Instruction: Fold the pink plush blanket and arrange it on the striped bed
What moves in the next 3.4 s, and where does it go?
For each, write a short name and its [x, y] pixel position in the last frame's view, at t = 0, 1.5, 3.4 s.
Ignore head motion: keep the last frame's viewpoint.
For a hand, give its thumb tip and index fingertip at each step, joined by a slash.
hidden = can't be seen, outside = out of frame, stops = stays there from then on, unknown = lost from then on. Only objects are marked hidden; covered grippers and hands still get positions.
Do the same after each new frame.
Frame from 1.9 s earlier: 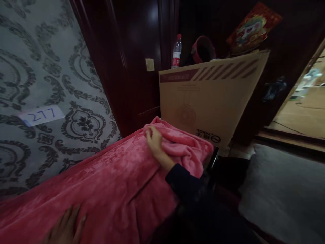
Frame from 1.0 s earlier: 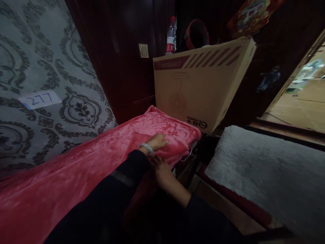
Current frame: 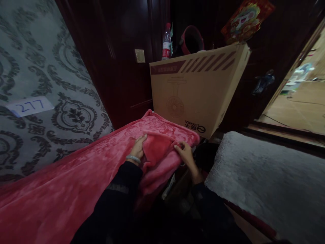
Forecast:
pink plush blanket: [86, 183] [57, 209] [59, 218]
right hand: [175, 145]/[176, 144] [177, 145]/[176, 142] [181, 148]/[178, 144]

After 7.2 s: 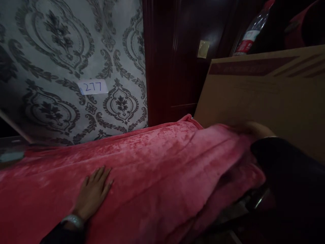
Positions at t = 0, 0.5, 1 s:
left hand: [108, 181]/[110, 169] [103, 170]/[106, 164] [106, 157]/[105, 152]

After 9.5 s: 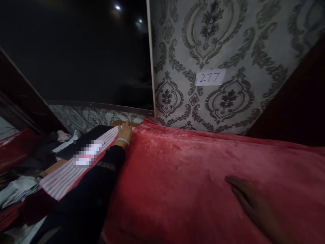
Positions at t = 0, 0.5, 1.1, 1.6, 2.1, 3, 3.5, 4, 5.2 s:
pink plush blanket: [213, 183] [203, 190] [221, 178] [222, 170] [219, 167] [220, 165] [221, 167] [218, 166] [213, 186]
right hand: [233, 188]/[224, 180] [227, 180]/[225, 166] [293, 174]/[293, 161] outside unknown

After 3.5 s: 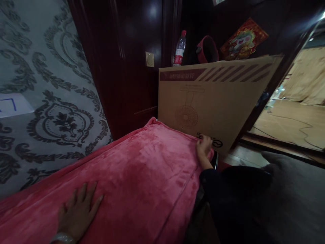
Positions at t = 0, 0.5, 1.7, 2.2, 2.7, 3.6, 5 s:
pink plush blanket: [109, 193] [109, 193] outside outside outside outside outside
left hand: [96, 197]/[94, 183] [96, 197]/[92, 184] outside/[133, 224] outside unknown
right hand: [198, 140]/[199, 136] [186, 137]/[187, 137] [168, 175]/[166, 163] unknown

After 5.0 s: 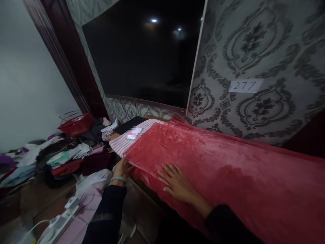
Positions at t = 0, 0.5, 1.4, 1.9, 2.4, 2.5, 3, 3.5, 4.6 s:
pink plush blanket: [223, 173] [227, 175] [219, 171] [222, 167] [224, 167] [222, 169] [230, 177] [244, 184] [253, 174]
left hand: [128, 154]/[128, 158] [131, 152]/[130, 148] [152, 159]/[151, 149] [169, 139]/[168, 131] [166, 131]/[162, 126] [166, 131]/[162, 126] [177, 132]/[173, 127] [196, 155]/[197, 145] outside
right hand: [164, 190]/[157, 173] [163, 190]/[157, 173] [171, 164]/[169, 153] [169, 168]/[164, 156] [167, 176]/[161, 162] [167, 174]/[161, 162] [186, 161]/[181, 150] [214, 201]/[205, 184] outside

